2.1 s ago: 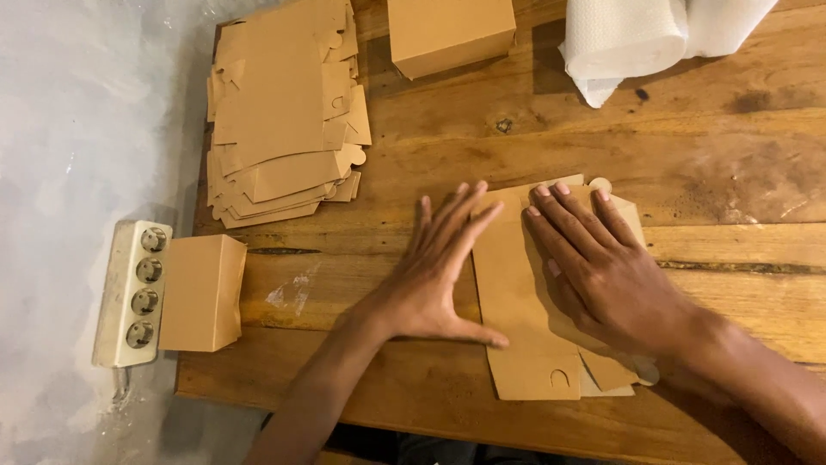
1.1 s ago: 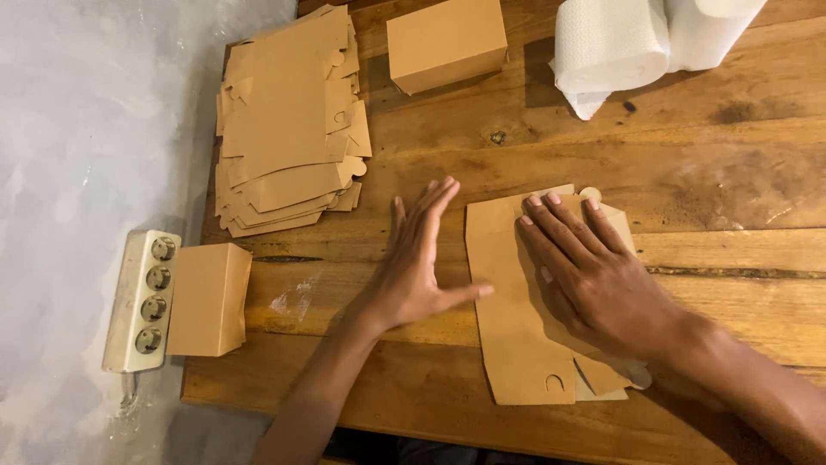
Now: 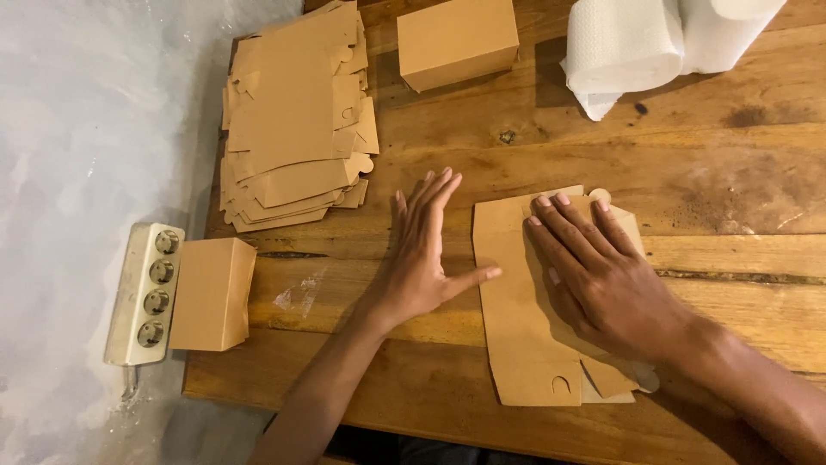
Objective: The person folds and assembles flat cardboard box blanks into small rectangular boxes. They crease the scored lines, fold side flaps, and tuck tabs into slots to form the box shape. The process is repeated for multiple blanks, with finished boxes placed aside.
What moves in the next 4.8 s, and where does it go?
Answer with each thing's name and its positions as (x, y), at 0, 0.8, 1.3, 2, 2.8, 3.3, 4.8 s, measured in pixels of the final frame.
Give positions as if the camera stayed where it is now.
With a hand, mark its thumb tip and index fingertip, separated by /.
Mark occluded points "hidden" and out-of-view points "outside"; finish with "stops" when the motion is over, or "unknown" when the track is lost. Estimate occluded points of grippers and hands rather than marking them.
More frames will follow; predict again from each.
brown cardboard box blank: (558, 297) (560, 299) (558, 304) (592, 315) (506, 270) (489, 221) (485, 204)
left hand: (498, 275)/(455, 179) (503, 302)/(472, 188) (559, 383)/(551, 230) (615, 399)/(574, 327) (542, 393)/(565, 265) (539, 328)/(538, 227) (532, 248)/(532, 257)
right hand: (549, 278)/(528, 219) (550, 279)/(527, 221) (622, 215)/(595, 175) (666, 185)/(629, 163) (608, 214)/(572, 205) (629, 208)/(605, 172) (580, 265)/(584, 246)

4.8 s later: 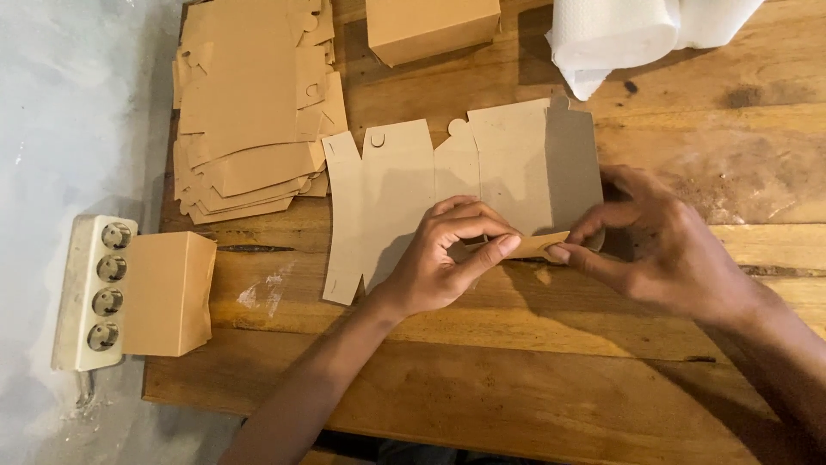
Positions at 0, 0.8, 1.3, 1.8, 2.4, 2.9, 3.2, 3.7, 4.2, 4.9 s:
brown cardboard box blank: (465, 196) (464, 196) (464, 201) (474, 212) (486, 230) (483, 232) (479, 230) (478, 228) (474, 224) (470, 215)
left hand: (515, 247)/(515, 255) (523, 261)/(525, 255) (528, 262)/(522, 258) (465, 305)/(472, 282) (517, 292)/(506, 280) (517, 295)/(529, 237) (517, 296)/(517, 254) (520, 295)/(515, 261) (515, 295)/(518, 264) (508, 286)/(515, 253)
right hand: (566, 263)/(570, 242) (552, 268)/(552, 240) (550, 272)/(547, 260) (560, 260)/(562, 247) (552, 272)/(545, 271) (545, 277)/(533, 282) (539, 280)/(531, 286) (535, 289)/(523, 285) (537, 287)/(525, 278) (531, 290)/(524, 276)

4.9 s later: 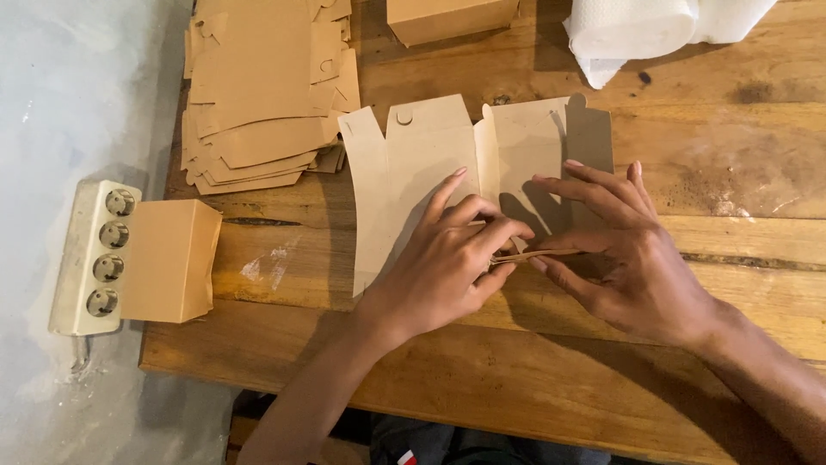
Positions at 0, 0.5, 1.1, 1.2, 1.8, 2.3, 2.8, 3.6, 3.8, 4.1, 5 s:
brown cardboard box blank: (480, 194) (477, 199) (475, 222) (471, 218) (522, 205) (503, 194) (514, 181) (505, 185) stops
left hand: (514, 266)/(523, 232) (508, 280)/(521, 258) (398, 268)/(400, 277) (391, 223)/(391, 213) (401, 182)/(459, 164) (409, 263)/(409, 254) (417, 249)/(414, 249) (445, 259)/(419, 258) (448, 258)/(413, 259) (451, 267)/(421, 258) (443, 268)/(416, 273)
right hand: (537, 269)/(530, 255) (562, 253)/(551, 253) (587, 264)/(556, 263) (580, 301)/(537, 290) (521, 323)/(498, 301) (506, 263)/(498, 260) (506, 229)/(512, 252) (489, 248)/(486, 262) (491, 247)/(484, 254) (492, 246)/(488, 254) (545, 280)/(504, 240)

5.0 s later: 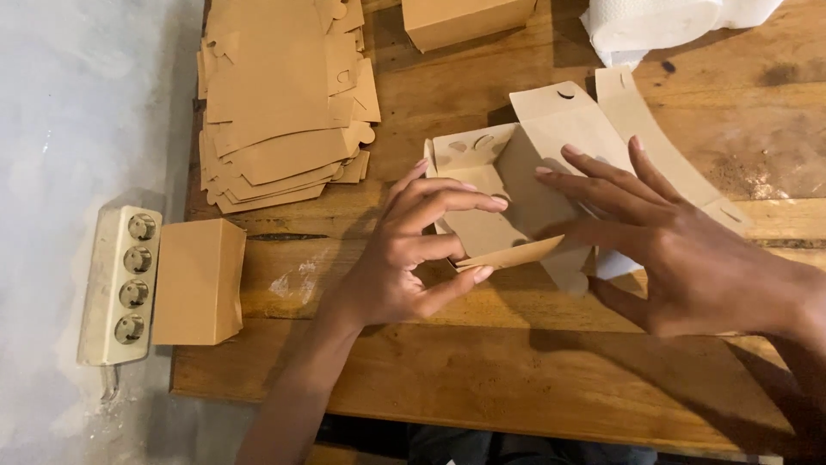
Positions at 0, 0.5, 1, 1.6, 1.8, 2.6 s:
brown cardboard box blank: (542, 183) (545, 194) (545, 197) (548, 197) (548, 197) (556, 195)
left hand: (488, 272)/(459, 279) (486, 277)/(460, 282) (495, 282)/(469, 286) (503, 282)/(476, 290) (498, 284)/(475, 290) (517, 282)/(516, 280)
right hand: (591, 277)/(547, 239) (563, 276)/(529, 270) (547, 286)/(554, 283) (545, 288)/(558, 288) (543, 289)/(557, 286) (542, 286)/(545, 283)

